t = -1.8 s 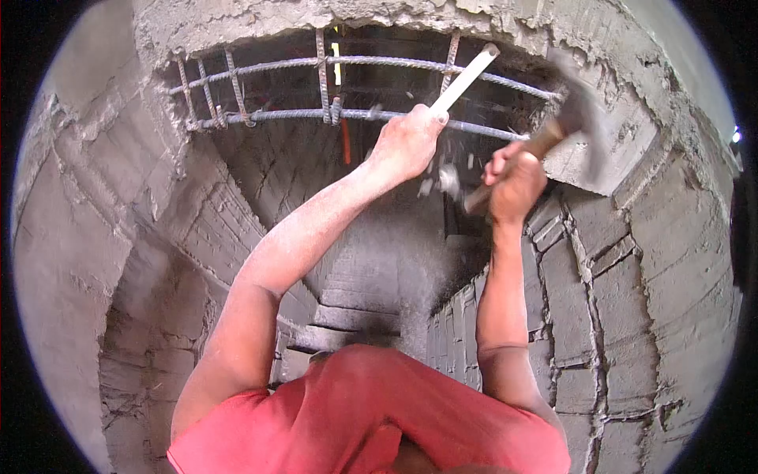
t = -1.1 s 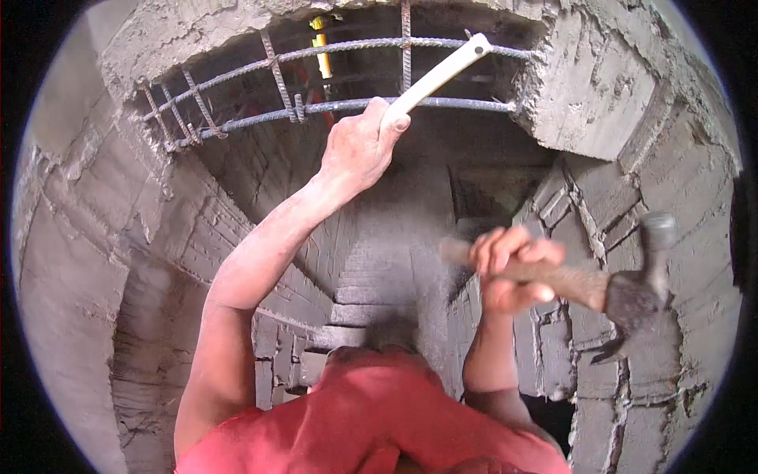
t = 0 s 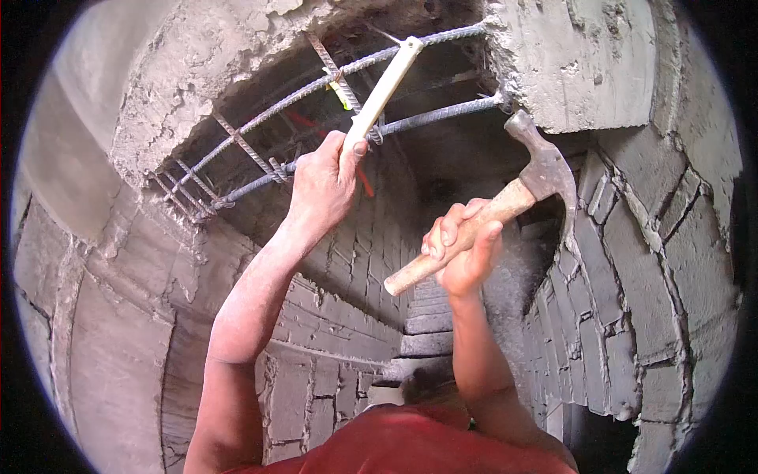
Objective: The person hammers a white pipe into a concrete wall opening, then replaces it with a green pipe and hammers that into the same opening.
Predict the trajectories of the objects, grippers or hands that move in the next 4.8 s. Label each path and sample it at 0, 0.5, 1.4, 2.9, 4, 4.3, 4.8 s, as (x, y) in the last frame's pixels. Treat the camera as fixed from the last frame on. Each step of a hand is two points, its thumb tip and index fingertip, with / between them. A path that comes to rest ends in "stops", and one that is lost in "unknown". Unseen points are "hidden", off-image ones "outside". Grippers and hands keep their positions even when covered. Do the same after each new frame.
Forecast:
claw hammer with wooden handle: (503, 205) (426, 113) (508, 140) (531, 165) (431, 125) (460, 162) (376, 109)
white pipe with a nail through its tip: (380, 96) (372, 101) (363, 91) (372, 79) (365, 92) (367, 91) (351, 107)
left hand: (362, 138)/(349, 152) (358, 134)/(348, 153) (345, 128)/(339, 144) (354, 119)/(340, 137) (346, 135)/(326, 149) (343, 131)/(327, 145) (350, 120)/(333, 135)
right hand: (506, 228)/(469, 211) (418, 124)/(394, 152) (500, 142)/(444, 150) (514, 158)/(470, 161) (412, 136)/(394, 164) (423, 153)/(401, 175) (353, 131)/(352, 156)

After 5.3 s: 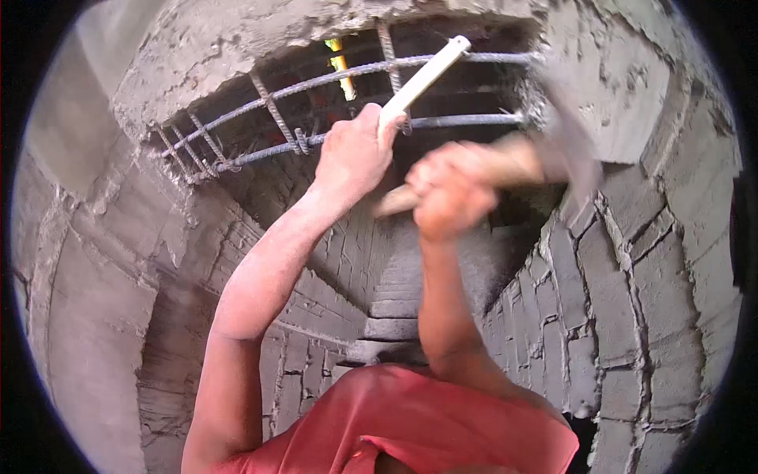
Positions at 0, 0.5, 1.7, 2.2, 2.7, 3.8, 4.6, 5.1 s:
claw hammer with wooden handle: (503, 165) (527, 209) (530, 172) (512, 138) (502, 116) (607, 182) (501, 113) (501, 110)
white pipe with a nail through its tip: (420, 82) (417, 81) (457, 75) stops
left hand: (399, 115)/(378, 123) (400, 117)/(385, 125) (448, 110)/(453, 132) (446, 109)/(459, 136) (440, 103)/(453, 139) (444, 109)/(455, 144) (438, 109)/(451, 139) (444, 114)/(454, 139)
right hand: (463, 156)/(448, 163) (524, 193)/(500, 183) (524, 188)/(500, 156) (534, 189)/(505, 153) (493, 133)/(494, 138) (631, 221)/(570, 172) (485, 126)/(487, 139) (500, 118)/(492, 144)

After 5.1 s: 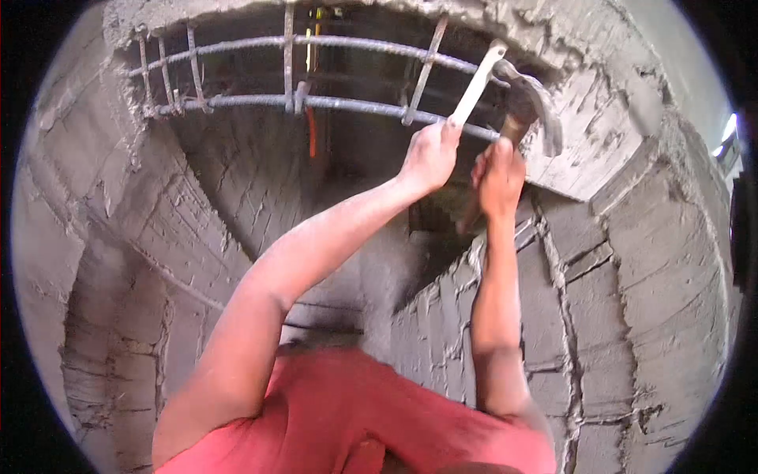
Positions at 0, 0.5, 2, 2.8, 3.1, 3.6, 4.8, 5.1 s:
claw hammer with wooden handle: (512, 130) (508, 130) (518, 221) (485, 224) (493, 124) (541, 140) (521, 125) (535, 176)
left hand: (458, 117)/(451, 140) (461, 131)/(451, 152) (460, 127)/(463, 156) (451, 116)/(460, 148) (451, 113)/(458, 146) (456, 118)/(464, 150) stops
right hand: (512, 137)/(491, 155) (505, 144)/(488, 162) (477, 217)/(483, 205) (449, 237)/(478, 152) (468, 128)/(475, 155) (529, 182)/(490, 144) (504, 129)/(501, 159) (493, 158)/(498, 150)

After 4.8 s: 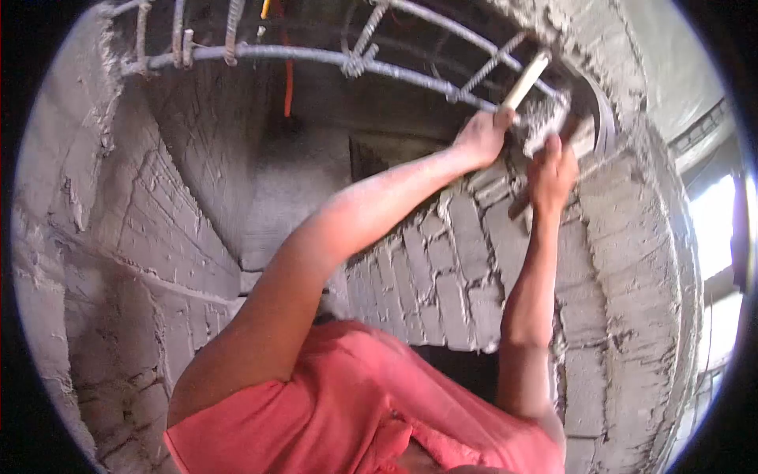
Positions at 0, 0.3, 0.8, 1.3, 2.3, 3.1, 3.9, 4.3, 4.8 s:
claw hammer with wooden handle: (566, 133) (596, 185) (486, 273) (532, 277) (573, 218) (560, 232) (554, 228) (572, 247) (561, 185)
white pipe with a nail through its tip: (523, 85) (524, 87) (515, 85) (516, 111) (530, 95) (499, 206) (529, 122) (549, 117) (568, 127)
left hand: (512, 107)/(501, 127) (513, 107)/(499, 131) (507, 109)/(492, 117) (513, 141)/(492, 144) (517, 113)/(499, 117) (482, 210)/(464, 205) (509, 140)/(496, 131) (528, 123)/(517, 114) (548, 133)/(535, 119)
right hand: (555, 134)/(544, 151) (580, 172)/(565, 157) (477, 272)/(465, 259) (531, 285)/(511, 267) (570, 199)/(551, 193) (554, 235)/(546, 193) (556, 225)/(558, 212) (576, 265)/(571, 233) (566, 195)/(557, 173)

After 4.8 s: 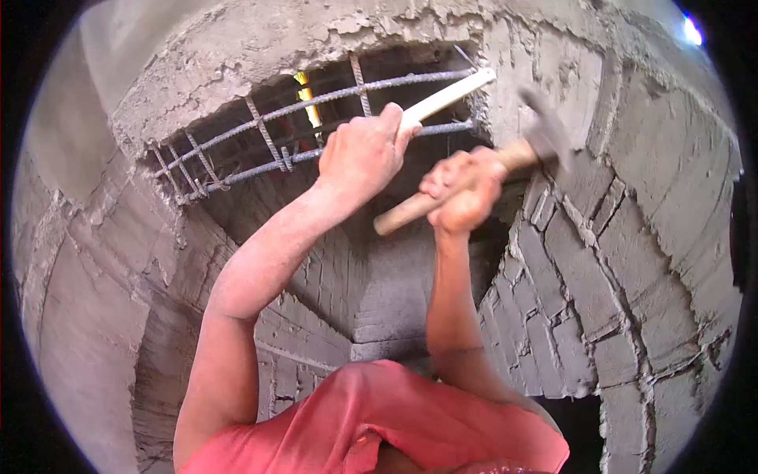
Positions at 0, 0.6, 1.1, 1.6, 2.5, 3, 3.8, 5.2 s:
claw hammer with wooden handle: (497, 166) (530, 219) (508, 171) (523, 150) (503, 135) (565, 177) (526, 161) (591, 220)
white pipe with a nail through its tip: (442, 100) (445, 93) (450, 92) (460, 88) (455, 81) (452, 83) (452, 84) (484, 93)
left hand: (415, 125)/(390, 124) (419, 120)/(394, 121) (427, 116)/(400, 118) (439, 116)/(411, 121) (436, 106)/(412, 114) (436, 108)/(410, 117) (442, 108)/(416, 123) (484, 106)/(496, 135)
right hand: (515, 174)/(483, 156) (547, 212)/(519, 184) (489, 166)/(475, 163) (528, 144)/(499, 151) (503, 137)/(497, 142) (578, 165)/(550, 161) (516, 147)/(501, 159) (611, 222)/(591, 202)

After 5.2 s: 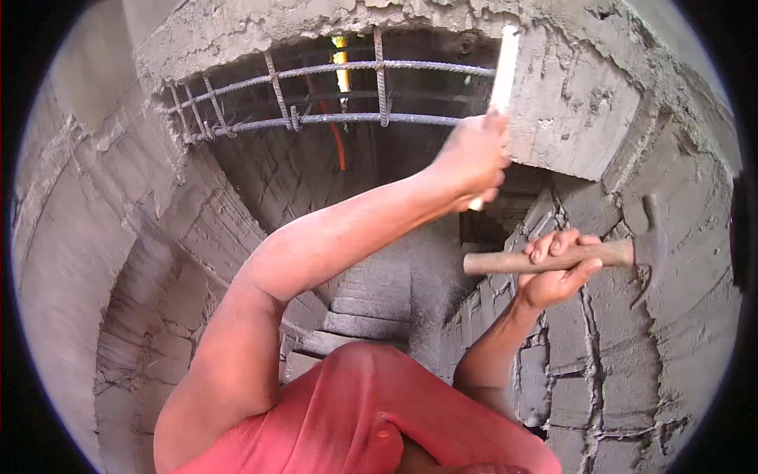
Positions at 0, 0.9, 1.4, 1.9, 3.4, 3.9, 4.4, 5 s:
claw hammer with wooden handle: (580, 256) (517, 290) (563, 260) (502, 165) (524, 176) (523, 180) (580, 253) (481, 159)
white pipe with a nail through its tip: (500, 95) (466, 87) (458, 78) (456, 76) (463, 79) (455, 76) stops
left hand: (497, 108)/(502, 141) (443, 114)/(427, 126) (433, 101)/(418, 117) (428, 100)/(418, 115) (440, 118)/(437, 124) (430, 105)/(425, 114) (432, 96)/(418, 112) (434, 108)/(426, 117)
right hand: (601, 265)/(586, 237) (523, 287)/(516, 272) (570, 304)/(566, 229) (531, 177)/(491, 153) (563, 191)/(525, 161) (541, 184)/(510, 166) (602, 307)/(591, 231) (522, 178)/(512, 162)

